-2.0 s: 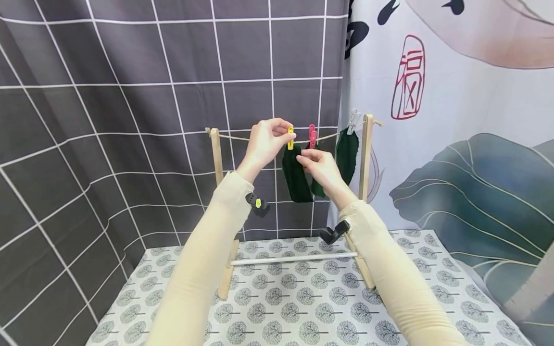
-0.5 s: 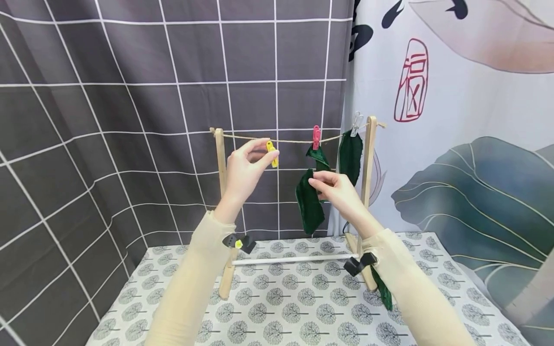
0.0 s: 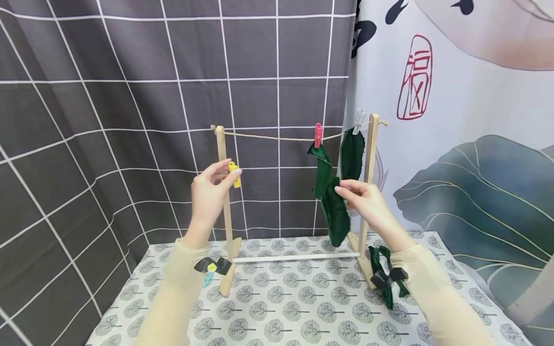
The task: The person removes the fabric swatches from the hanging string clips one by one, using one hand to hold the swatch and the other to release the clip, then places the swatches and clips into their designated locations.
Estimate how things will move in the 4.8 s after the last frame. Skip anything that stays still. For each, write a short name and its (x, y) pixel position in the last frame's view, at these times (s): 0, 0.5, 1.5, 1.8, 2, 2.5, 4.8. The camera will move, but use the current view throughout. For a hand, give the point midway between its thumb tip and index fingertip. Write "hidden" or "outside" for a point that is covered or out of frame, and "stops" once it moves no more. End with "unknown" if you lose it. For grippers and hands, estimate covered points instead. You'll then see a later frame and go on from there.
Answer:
yellow clothespin: (235, 174) (186, 188) (167, 228) (167, 248) (167, 254) (169, 263) (174, 268)
dark green oblong fabric swatch: (335, 213) (373, 219) (427, 241) (433, 251) (436, 257) (439, 266) (421, 273)
left hand: (238, 165) (187, 179) (168, 229) (167, 249) (165, 256) (168, 264) (173, 270)
right hand: (342, 186) (383, 192) (437, 219) (442, 232) (448, 237) (454, 244) (423, 262)

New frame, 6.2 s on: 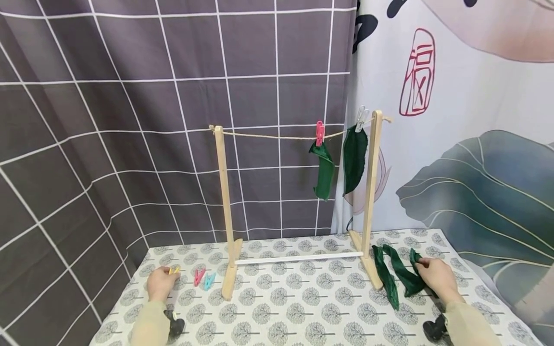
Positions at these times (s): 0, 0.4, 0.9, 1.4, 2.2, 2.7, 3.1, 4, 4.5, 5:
left hand: (174, 275) (175, 274) (175, 274) (175, 274) (169, 217) (190, 185) (214, 167) (292, 129) (317, 124) (328, 127)
right hand: (425, 264) (423, 263) (423, 263) (424, 261) (436, 217) (426, 177) (403, 169) (348, 165) (336, 162) (334, 162)

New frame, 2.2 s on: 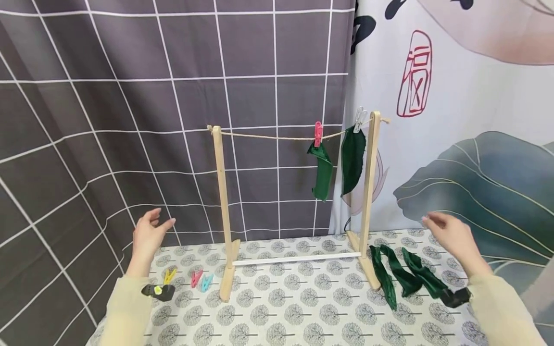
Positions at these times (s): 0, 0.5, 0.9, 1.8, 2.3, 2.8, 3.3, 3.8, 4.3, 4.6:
green folded fabric swatch: (323, 172) (323, 172) (323, 172) (323, 172) (323, 172) (322, 173) (326, 174) (328, 176) (328, 176) (330, 183)
left hand: (166, 217) (188, 186) (212, 167) (290, 129) (316, 124) (327, 127) (327, 131) stops
right hand: (433, 217) (424, 177) (401, 169) (347, 165) (334, 163) (332, 163) (335, 162) stops

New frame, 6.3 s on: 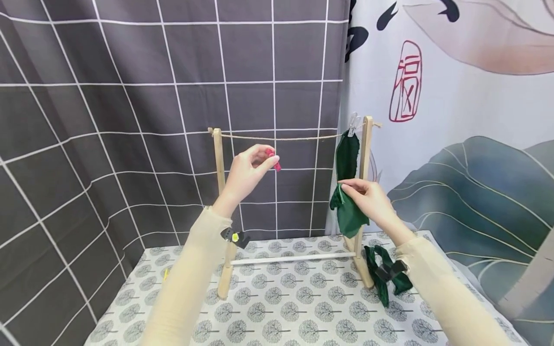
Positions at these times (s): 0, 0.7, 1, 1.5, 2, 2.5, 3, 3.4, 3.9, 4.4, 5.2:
pink-red clothespin: (274, 160) (244, 204) (223, 220) (195, 249) (179, 278) (181, 296) (181, 296) (184, 297) (187, 297) (190, 296) (192, 299)
green folded fabric swatch: (348, 211) (385, 247) (392, 255) (410, 267) (418, 289) (422, 314) (413, 322) (409, 324) stops
left hand: (279, 156) (249, 201) (230, 218) (200, 244) (184, 272) (186, 289) (188, 291) (190, 293) (194, 292) stops
right hand: (346, 184) (373, 215) (387, 228) (405, 242) (416, 262) (415, 284) (408, 298) (402, 307) (400, 313) stops

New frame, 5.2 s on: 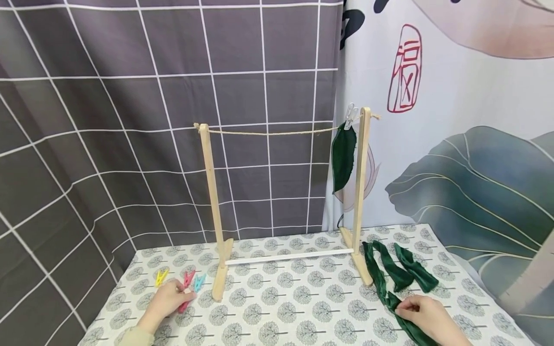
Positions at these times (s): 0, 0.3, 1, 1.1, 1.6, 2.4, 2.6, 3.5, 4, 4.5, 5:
left hand: (191, 297) (189, 296) (193, 274) (196, 269) (220, 240) (267, 179) (278, 165) (322, 131) (335, 121) (340, 119) (352, 114)
right hand: (401, 314) (401, 313) (407, 290) (407, 283) (399, 242) (382, 172) (377, 161) (359, 129) (356, 129) (354, 137) (357, 137)

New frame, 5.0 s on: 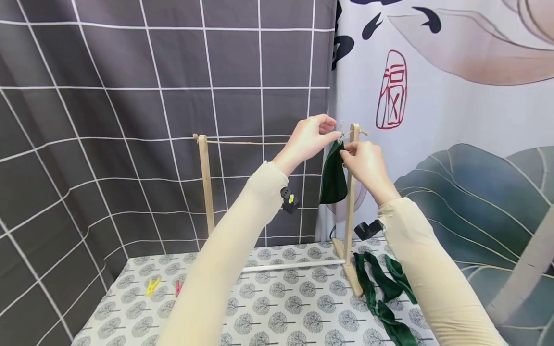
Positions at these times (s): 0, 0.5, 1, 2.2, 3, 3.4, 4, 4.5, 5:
clear plastic clothespin: (341, 134) (342, 131) (342, 129) (315, 133) (283, 125) (256, 142) (215, 171) (178, 194) (153, 214)
dark green leaf-shaped fabric swatch: (333, 175) (332, 176) (334, 175) (345, 183) (352, 183) (356, 192) (373, 197) (394, 208) (414, 222)
left hand: (342, 128) (348, 126) (354, 123) (324, 122) (290, 117) (262, 135) (219, 164) (182, 188) (156, 208)
right hand: (347, 149) (348, 151) (348, 153) (353, 159) (365, 156) (373, 161) (390, 171) (414, 180) (430, 193)

